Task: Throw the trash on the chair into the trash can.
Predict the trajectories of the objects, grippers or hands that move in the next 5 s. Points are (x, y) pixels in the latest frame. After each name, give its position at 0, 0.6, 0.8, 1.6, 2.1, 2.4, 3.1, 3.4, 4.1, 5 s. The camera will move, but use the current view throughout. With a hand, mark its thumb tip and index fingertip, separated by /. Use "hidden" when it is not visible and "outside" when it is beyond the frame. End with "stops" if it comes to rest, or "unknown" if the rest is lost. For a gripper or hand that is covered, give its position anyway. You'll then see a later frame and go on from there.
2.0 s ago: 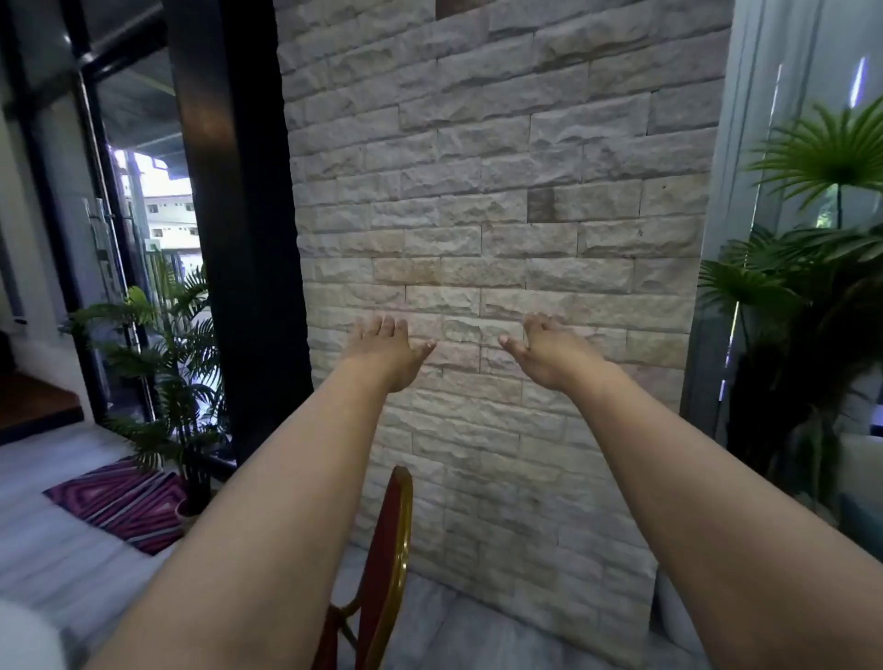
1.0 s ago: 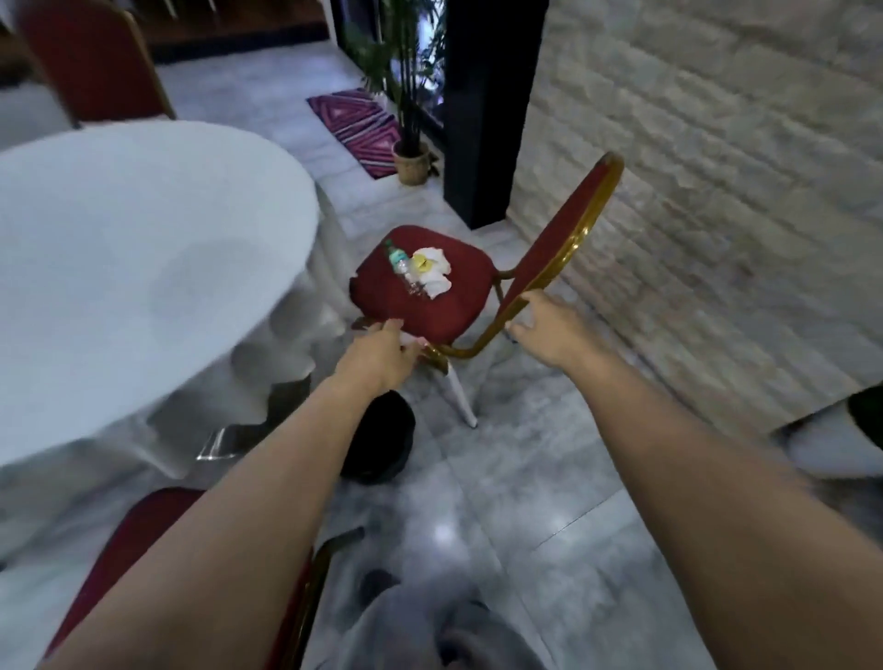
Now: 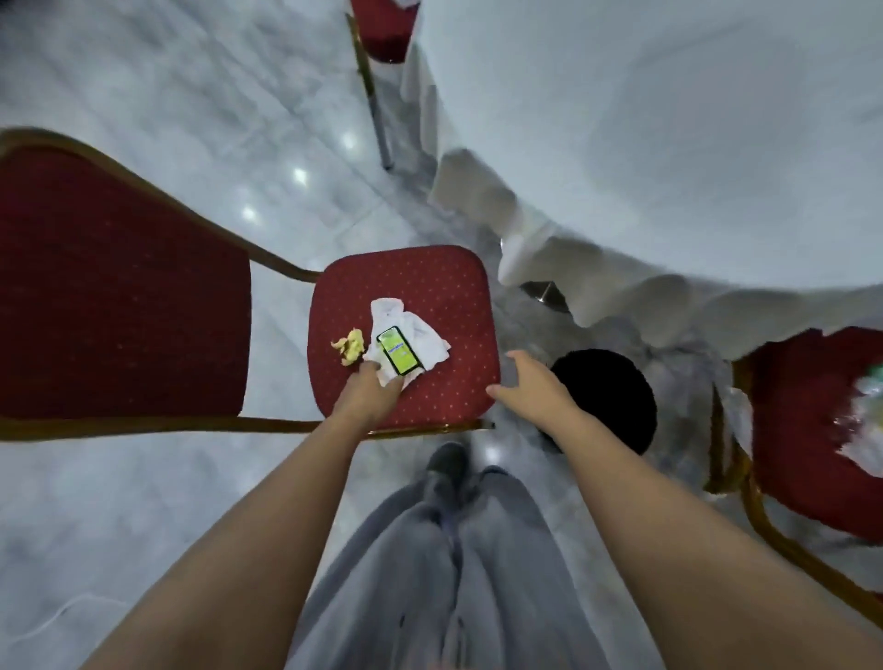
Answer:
green candy tin with crumpled white and yellow paper: (396, 347) (396, 347) (387, 348) (421, 362) (540, 402) (595, 426) (566, 399) stops
Sprite bottle with crumpled white and yellow paper: (868, 419) (868, 419) (868, 419) (868, 419) (868, 419) (868, 419) (868, 419) (868, 419) (853, 399) (793, 399)
left hand: (400, 375)/(378, 367) (356, 357)/(334, 358) (357, 346)/(332, 341) (402, 340)/(406, 351) (545, 371)/(548, 385) (609, 397)/(600, 408) (640, 392)/(625, 405) (732, 394)/(689, 401) outside/(835, 367) (860, 387)/(829, 402)
right hand: (487, 385)/(507, 355) (401, 344)/(428, 322) (397, 339)/(429, 321) (412, 361)/(423, 346) (546, 399)/(560, 392) (609, 419)/(622, 414) (670, 420)/(677, 416) (785, 418)/(799, 418) outside (858, 397)/(845, 401)

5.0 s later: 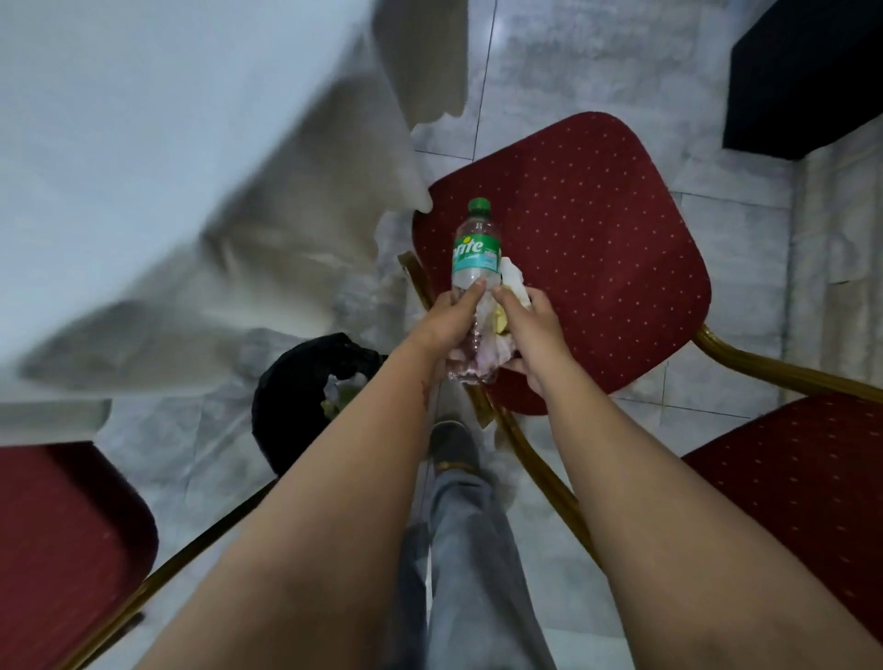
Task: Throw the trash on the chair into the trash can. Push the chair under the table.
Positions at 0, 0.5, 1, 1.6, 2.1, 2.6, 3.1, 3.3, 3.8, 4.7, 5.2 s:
Sprite bottle with crumpled white and yellow paper: (484, 297) (350, 437) (342, 430) (338, 419) stops
red chair with gold frame: (62, 546) (62, 546) (62, 546) (62, 546) (62, 546) (62, 546) (62, 546) (62, 546) (62, 546) (62, 546) (28, 507)
left hand: (488, 277)/(489, 301) (300, 450)/(319, 475) (284, 437)/(314, 459) (240, 491)/(243, 494) outside unknown
right hand: (496, 290)/(502, 290) (308, 464)/(348, 434) (304, 442)/(341, 418) (284, 492)/(313, 448) outside outside unknown

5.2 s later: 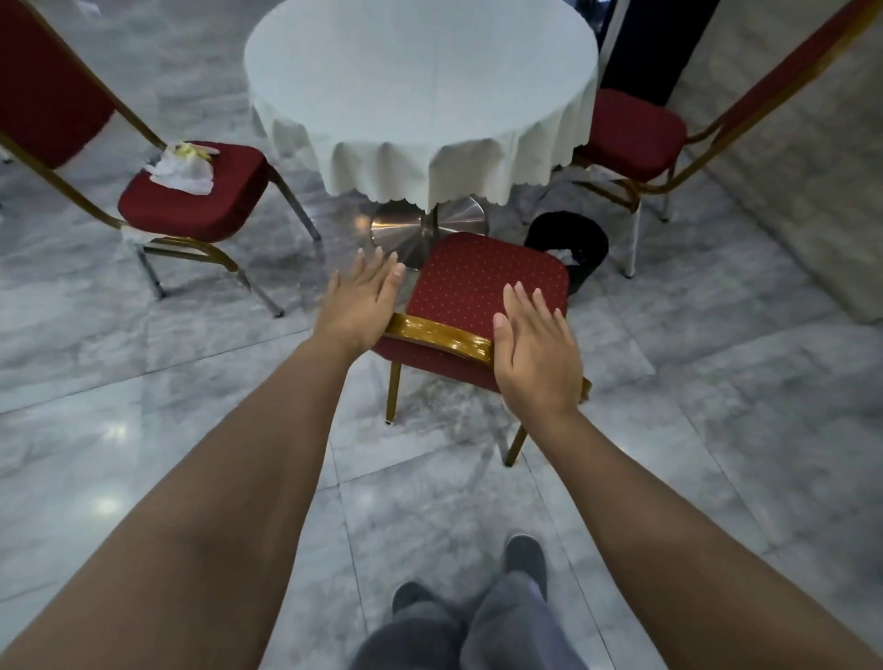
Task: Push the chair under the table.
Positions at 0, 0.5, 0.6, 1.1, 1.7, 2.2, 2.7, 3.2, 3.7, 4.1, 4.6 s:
red chair with gold frame: (469, 315) (466, 310) (466, 315) (463, 335) (468, 339) (449, 315) (441, 272) (436, 258) (432, 258) (440, 255) (399, 286)
left hand: (401, 270)/(394, 253) (410, 279)/(395, 281) (417, 288)/(400, 291) (487, 356)/(441, 348) (500, 376)/(471, 336) (459, 308)/(433, 275) (420, 209)/(402, 185) (411, 176)/(397, 156) (408, 172)/(395, 155) (432, 172)/(424, 174) (542, 178)/(522, 190)
right hand: (503, 315)/(512, 286) (509, 320)/(514, 287) (518, 326)/(520, 292) (607, 345)/(581, 305) (599, 341)/(585, 301) (553, 283)/(543, 250) (504, 190)/(500, 170) (490, 161)/(488, 143) (487, 159)/(486, 140) (502, 169)/(510, 156) (608, 196)/(613, 188)

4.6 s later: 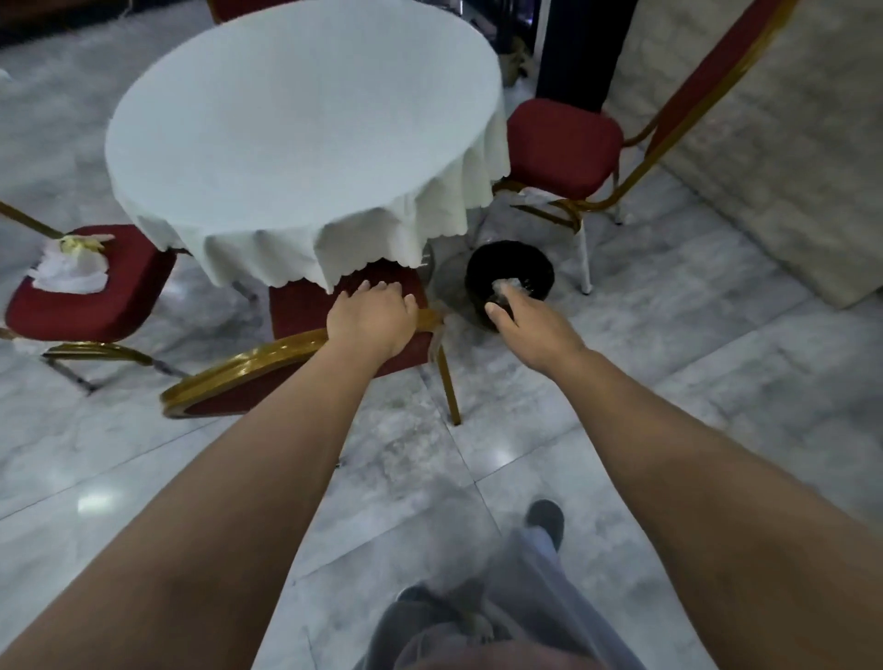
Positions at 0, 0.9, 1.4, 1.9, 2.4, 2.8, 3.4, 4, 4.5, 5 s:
red chair with gold frame: (582, 152) (582, 152) (582, 152) (582, 152) (586, 144) (581, 144) (595, 140) (597, 138) (596, 128) (581, 119)
left hand: (405, 293)/(393, 299) (649, 189)/(626, 180) (733, 51)/(705, 55) outside outside outside outside outside outside outside
right hand: (489, 302)/(503, 279) (726, 185)/(736, 177) (797, 21)/(799, 20) outside outside outside outside outside outside outside

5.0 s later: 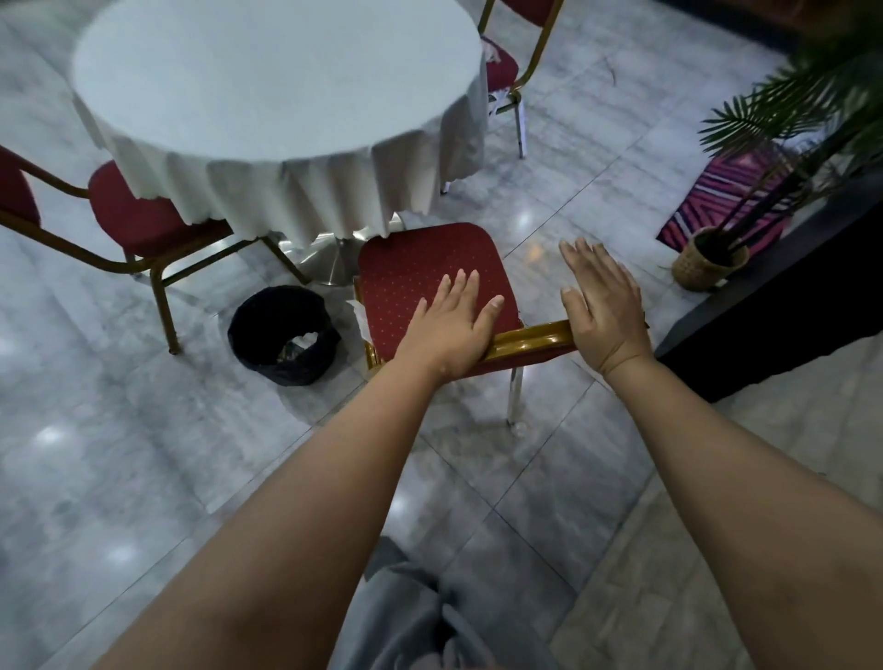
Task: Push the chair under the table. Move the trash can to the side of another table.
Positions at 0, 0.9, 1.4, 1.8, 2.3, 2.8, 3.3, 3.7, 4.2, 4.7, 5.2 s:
red chair with gold frame: (462, 311) (458, 291) (457, 284) (446, 269) (437, 254) (438, 251) (422, 268) stops
left hand: (496, 301)/(474, 274) (542, 257)/(504, 243) (533, 231)/(493, 208) (489, 198)/(461, 184) (455, 168)/(436, 164) (457, 167)/(431, 181) (379, 267)/(354, 269) (227, 331)/(209, 335) (200, 311)/(181, 315) (219, 309)/(203, 315) (248, 319)/(238, 334)
right hand: (570, 286)/(567, 243) (597, 227)/(582, 192) (591, 210)/(568, 181) (553, 173)/(537, 150) (519, 143)/(505, 131) (527, 151)/(520, 145) (424, 199)/(432, 191) (294, 269)/(306, 254) (275, 292)/(293, 281) (286, 306)/(306, 298) (303, 316)/(322, 318)

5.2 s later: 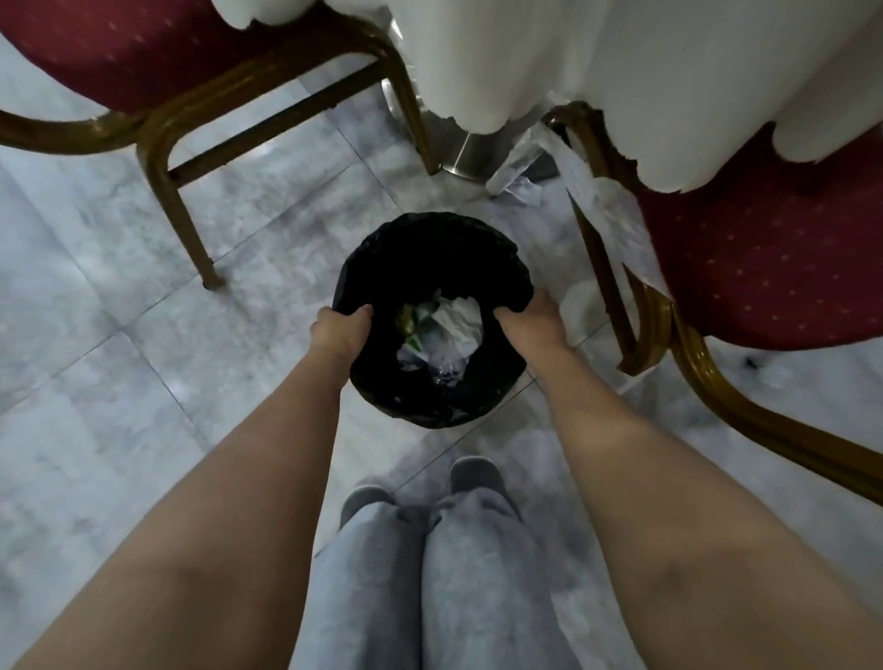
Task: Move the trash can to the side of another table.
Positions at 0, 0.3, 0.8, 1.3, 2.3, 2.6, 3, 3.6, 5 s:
black lined trash can: (433, 319) (437, 334) (537, 549) outside outside outside outside outside outside
left hand: (373, 302)/(342, 316) (354, 307)/(334, 324) (325, 551)/(267, 495) unknown
right hand: (494, 308)/(516, 301) (522, 327)/(549, 324) outside/(828, 568) unknown

